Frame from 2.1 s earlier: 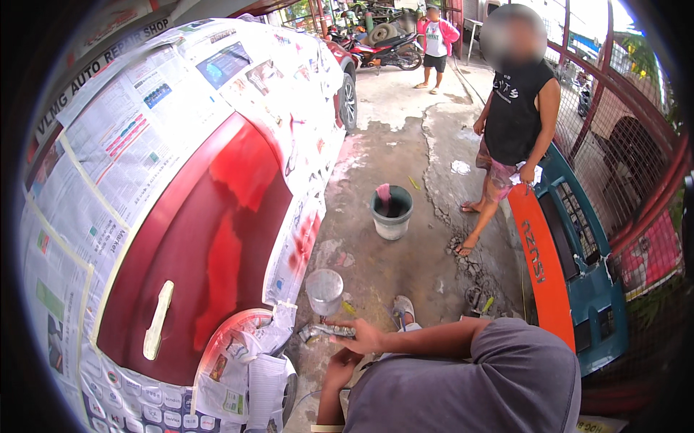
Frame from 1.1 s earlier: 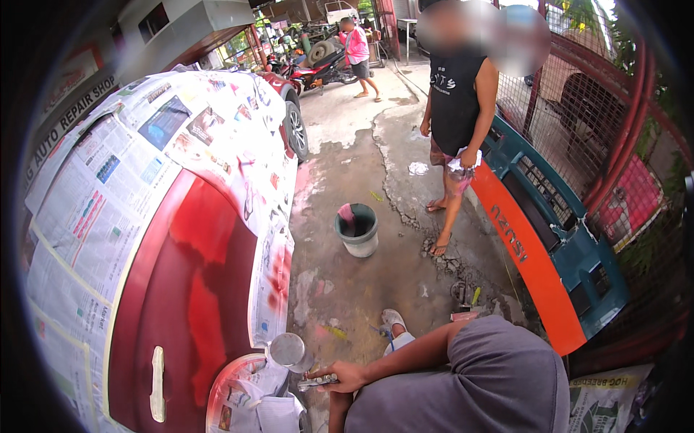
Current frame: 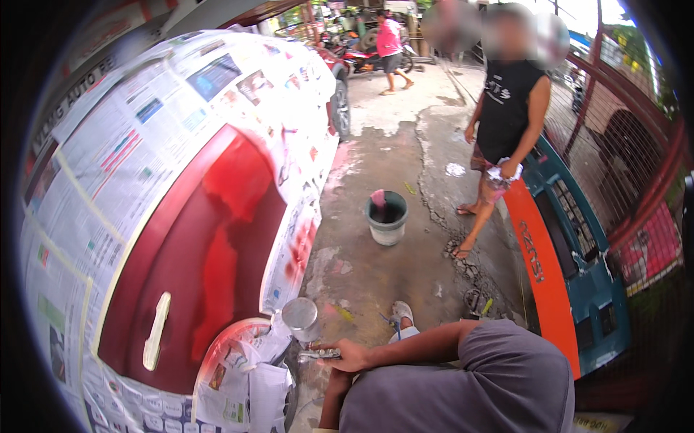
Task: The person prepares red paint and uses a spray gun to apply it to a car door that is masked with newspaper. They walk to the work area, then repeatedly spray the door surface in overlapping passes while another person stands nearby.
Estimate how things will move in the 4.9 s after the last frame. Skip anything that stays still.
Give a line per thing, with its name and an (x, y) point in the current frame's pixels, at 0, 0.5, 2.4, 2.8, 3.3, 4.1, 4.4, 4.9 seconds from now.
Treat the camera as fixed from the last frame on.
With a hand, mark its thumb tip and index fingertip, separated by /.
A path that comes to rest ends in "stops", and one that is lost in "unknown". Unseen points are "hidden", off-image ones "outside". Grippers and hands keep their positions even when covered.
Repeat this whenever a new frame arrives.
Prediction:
metal spray gun with paint cup: (306, 340) (296, 300) (324, 305) (319, 252) (308, 223) (315, 178) (313, 184) (312, 184)
thin dark air hose: hidden (285, 409) (296, 407) (294, 407) (302, 382) (271, 345) (264, 335) (237, 357)
left hand: (358, 368)/(350, 352) (336, 344)/(338, 337) (353, 349)/(357, 342) (331, 351)/(335, 346) (359, 418)/(356, 418) (296, 267)/(293, 268) (280, 220)/(280, 223) (272, 201)/(273, 208)
right hand: (321, 363)/(311, 348) (293, 323)/(294, 314) (320, 323)/(323, 326) (307, 262)/(309, 263) (297, 233)/(301, 234) (310, 191)/(310, 193) (308, 195)/(307, 196) (306, 197)/(306, 194)

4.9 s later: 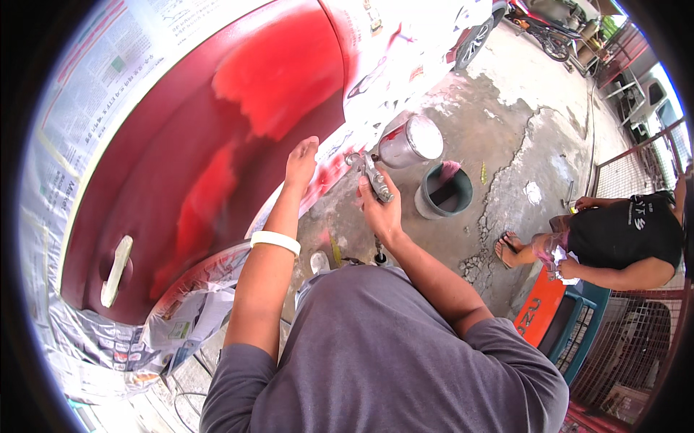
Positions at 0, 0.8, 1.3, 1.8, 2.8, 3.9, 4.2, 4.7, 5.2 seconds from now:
metal spray gun with paint cup: (383, 162) (386, 163) (391, 165) (398, 172) (408, 145) (363, 122) (353, 119) (383, 95) (403, 78)
thin dark air hose: (190, 394) (357, 254) hidden hidden (342, 251) (282, 241) (277, 236) (324, 199) (378, 175)
left hand: (315, 138)/(314, 140) (319, 142)/(321, 146) (323, 138)/(325, 141) (329, 135)/(334, 140) (324, 109)/(333, 109) (295, 96)/(310, 96) (316, 135)/(329, 137) (388, 177)/(396, 175) (413, 150)/(416, 152)
right hand: (362, 180)/(367, 167) (365, 180)/(372, 166) (368, 183)/(376, 170) (374, 182)/(378, 171) (413, 158)/(387, 154) (382, 131)/(344, 150) (368, 125)/(342, 144) (378, 101)/(373, 101) (398, 84)/(388, 86)

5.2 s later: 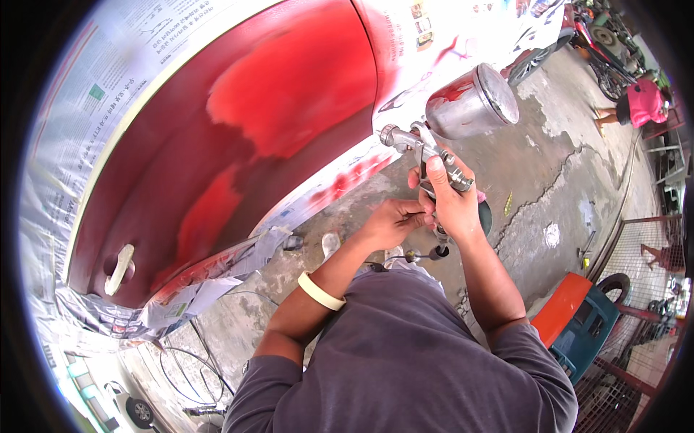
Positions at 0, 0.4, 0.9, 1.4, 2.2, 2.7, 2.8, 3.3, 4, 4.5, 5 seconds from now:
metal spray gun with paint cup: (439, 141) (429, 130) (457, 103) (413, 123) (412, 110) (467, 72) (458, 73) (422, 64) (391, 46) (436, 17) (421, 22)
thin dark air hose: (377, 263) (370, 251) (361, 250) (357, 251) (355, 252) (351, 250) (350, 249) (349, 246) (348, 241) stops
left hand: (430, 217)/(433, 218) (422, 208)/(426, 206) (355, 243)/(356, 234) (353, 240)/(352, 236) (345, 244)/(346, 241) (340, 245)/(340, 241) (339, 244)/(340, 243) (336, 239)/(337, 236) stops
right hand: (429, 155)/(419, 141) (412, 146)/(411, 132) (429, 115)/(440, 106) (397, 144)/(396, 131) (398, 133)/(397, 118) (431, 91)/(446, 78) (423, 92)/(439, 78) (401, 89)/(403, 95) (372, 78)/(374, 85) (396, 35)/(409, 36) (377, 46)/(398, 40)

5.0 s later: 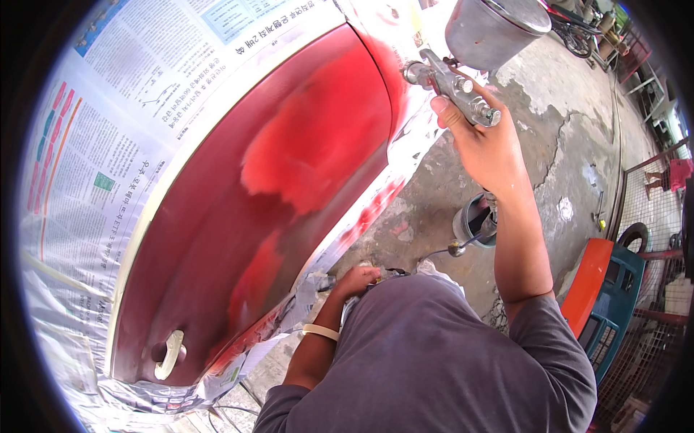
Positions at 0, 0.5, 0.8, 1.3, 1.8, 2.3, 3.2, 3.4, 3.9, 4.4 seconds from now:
metal spray gun with paint cup: (461, 70) (381, 148) (423, 115) (370, 160) (464, 107) (379, 202) (390, 217) (419, 178) (426, 204) (412, 236)
thin dark air hose: (395, 271) (394, 270) (400, 271) (401, 274) (398, 275) (393, 280) (330, 318) (332, 319) (336, 318) (336, 323)
left hand: (379, 272)/(379, 276) (379, 271)/(380, 273) (350, 290)/(352, 291) (344, 315)/(343, 319) (340, 317)/(340, 320) (344, 310)/(343, 313) (356, 331)/(354, 331) (360, 335)/(359, 335) (374, 356)/(372, 355) (354, 360)/(353, 359)
right hand: (430, 102)/(437, 87) (370, 202)/(363, 163) (397, 163)/(403, 131) (351, 220)/(351, 171) (428, 143)/(440, 124) (371, 257)/(363, 212) (389, 269)/(379, 235) (409, 225)/(403, 191) (411, 248)/(404, 207) (399, 274)/(394, 246)

